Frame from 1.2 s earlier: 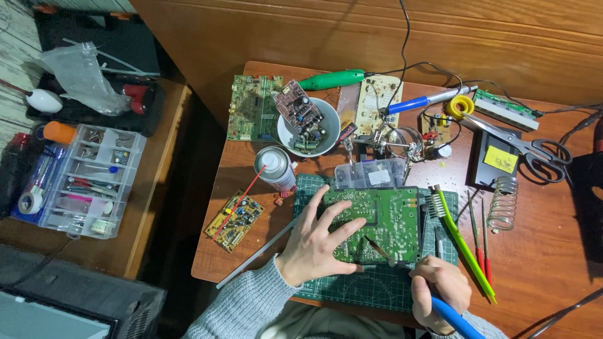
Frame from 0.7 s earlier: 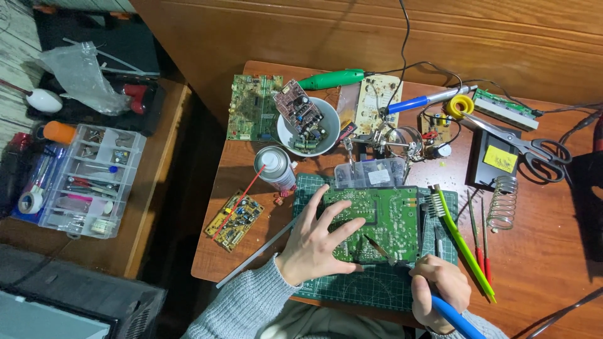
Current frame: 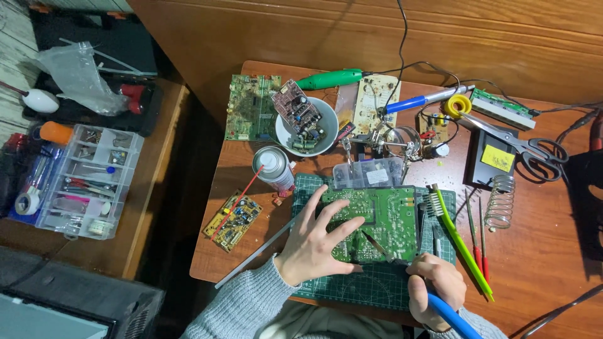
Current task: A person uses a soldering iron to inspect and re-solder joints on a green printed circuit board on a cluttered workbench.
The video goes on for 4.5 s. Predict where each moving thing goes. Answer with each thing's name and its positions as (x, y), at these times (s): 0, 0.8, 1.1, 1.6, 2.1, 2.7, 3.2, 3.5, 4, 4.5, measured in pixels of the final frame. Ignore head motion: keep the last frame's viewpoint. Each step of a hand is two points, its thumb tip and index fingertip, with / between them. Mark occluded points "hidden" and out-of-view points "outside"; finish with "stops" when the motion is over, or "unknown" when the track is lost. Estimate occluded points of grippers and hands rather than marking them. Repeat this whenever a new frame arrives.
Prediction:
blue-handled soldering iron: (437, 302) (436, 301) (438, 305) (435, 305) (431, 305) (434, 312) stops
left hand: (354, 264)/(360, 220) (355, 266)/(360, 220) (353, 264)/(360, 220) (354, 264)/(361, 220) (353, 264)/(360, 220) (364, 269)/(364, 221) (363, 267)/(369, 223) stops
right hand: (414, 275)/(407, 272) (413, 275)/(406, 273) (417, 279)/(409, 273) (412, 278)/(406, 277) (406, 275)/(399, 279) (410, 280)/(403, 285) stops

